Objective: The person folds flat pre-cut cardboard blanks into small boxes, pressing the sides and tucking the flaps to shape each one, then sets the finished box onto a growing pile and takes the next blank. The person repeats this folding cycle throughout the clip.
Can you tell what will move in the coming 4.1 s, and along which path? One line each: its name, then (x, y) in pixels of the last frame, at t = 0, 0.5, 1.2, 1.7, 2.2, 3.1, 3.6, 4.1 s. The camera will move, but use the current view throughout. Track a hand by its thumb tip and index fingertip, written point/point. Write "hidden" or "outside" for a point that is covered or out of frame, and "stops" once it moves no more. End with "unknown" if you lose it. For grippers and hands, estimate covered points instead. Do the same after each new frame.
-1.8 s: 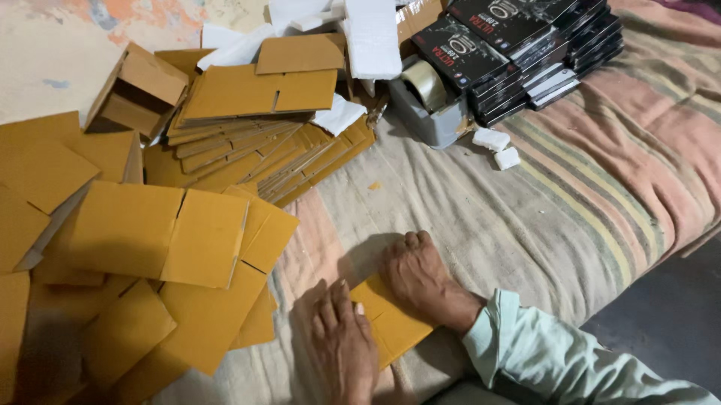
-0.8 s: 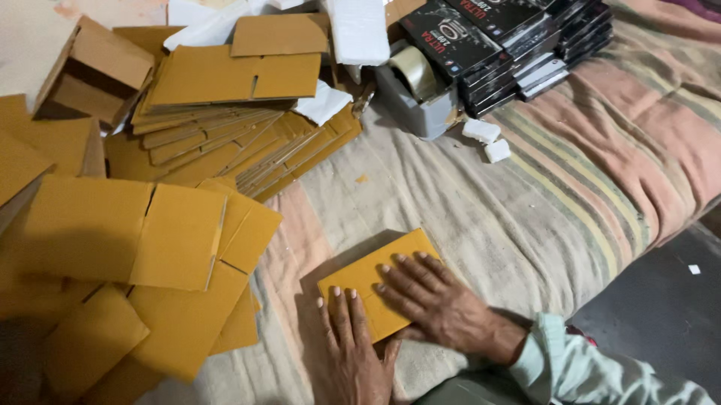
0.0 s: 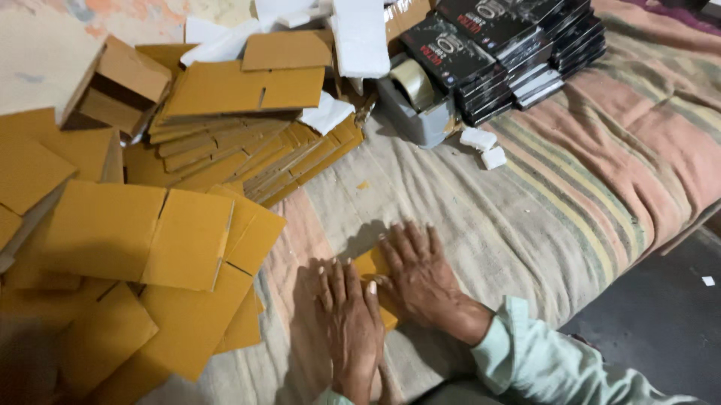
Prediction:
small yellow cardboard box: (379, 287) (381, 293) (383, 292) (382, 293) (382, 293) (381, 295) (380, 291) (373, 264)
left hand: (371, 285)/(345, 262) (360, 285)/(342, 263) (360, 284)/(339, 265) (358, 285)/(339, 264) (356, 283)/(339, 265) (355, 285)/(337, 265) (349, 290)/(337, 266) (290, 304)/(307, 284)
right hand: (381, 278)/(386, 236) (399, 267)/(389, 235) (400, 267)/(390, 233) (380, 280)/(391, 238) (399, 262)/(390, 235) (395, 265)/(392, 237) (392, 267)/(405, 221) (424, 240)/(424, 217)

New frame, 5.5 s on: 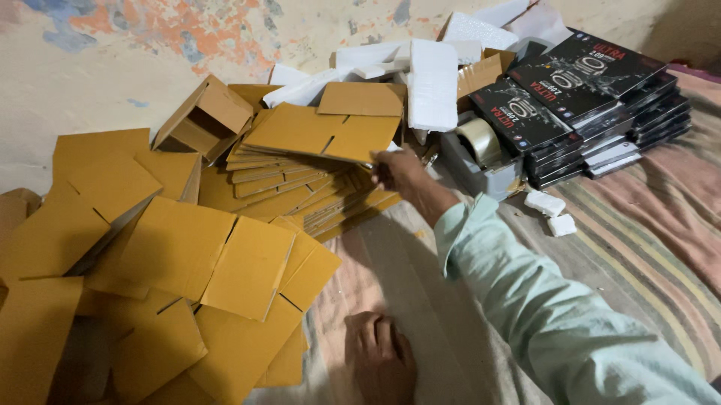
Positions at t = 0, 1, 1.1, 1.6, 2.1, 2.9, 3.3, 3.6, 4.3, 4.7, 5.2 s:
yellow cardboard box blank: (321, 133) (310, 253) (334, 297) (387, 337) (394, 351) (417, 369) (416, 373) (409, 367) (419, 365) stops
left hand: (395, 331)/(386, 318) (351, 325)/(345, 313) (313, 327)/(314, 314) (297, 366)/(304, 343) (287, 389)/(314, 389) (351, 349)/(357, 340) (291, 373)/(352, 323) (303, 385)/(348, 329) (341, 373)/(349, 337) (344, 368)/(349, 330) (397, 348)/(376, 311)
right hand: (366, 146)/(368, 159) (417, 290)/(407, 289) (449, 317)/(450, 322) (484, 322)/(471, 296) (485, 331)/(449, 287) (476, 315)/(444, 314) outside/(457, 338) (398, 379)/(407, 297) outside/(379, 334) outside/(408, 317) (414, 370)/(420, 307)

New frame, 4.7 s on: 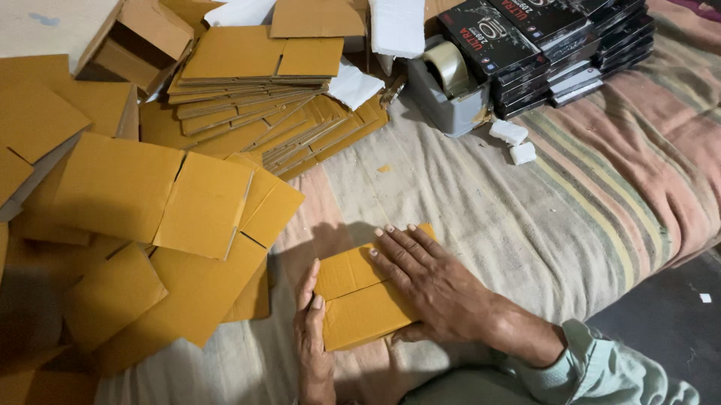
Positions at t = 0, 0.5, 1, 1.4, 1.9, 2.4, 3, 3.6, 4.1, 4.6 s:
left hand: (312, 300)/(317, 266) (364, 279)/(343, 246) (347, 272)/(325, 245) (356, 262)/(344, 260) (355, 263)/(344, 257) (356, 262)/(344, 255) (353, 265)/(341, 252) (357, 267)/(332, 242) (343, 276)/(334, 248) (350, 270)/(333, 247)
right hand: (394, 346)/(374, 247) (380, 296)/(386, 239) (358, 283)/(356, 241) (363, 272)/(358, 235) (378, 253)/(381, 231) (374, 261)/(380, 237) (375, 257)/(379, 235) (382, 252)/(382, 223) (390, 251)/(384, 221) (372, 270)/(384, 226)

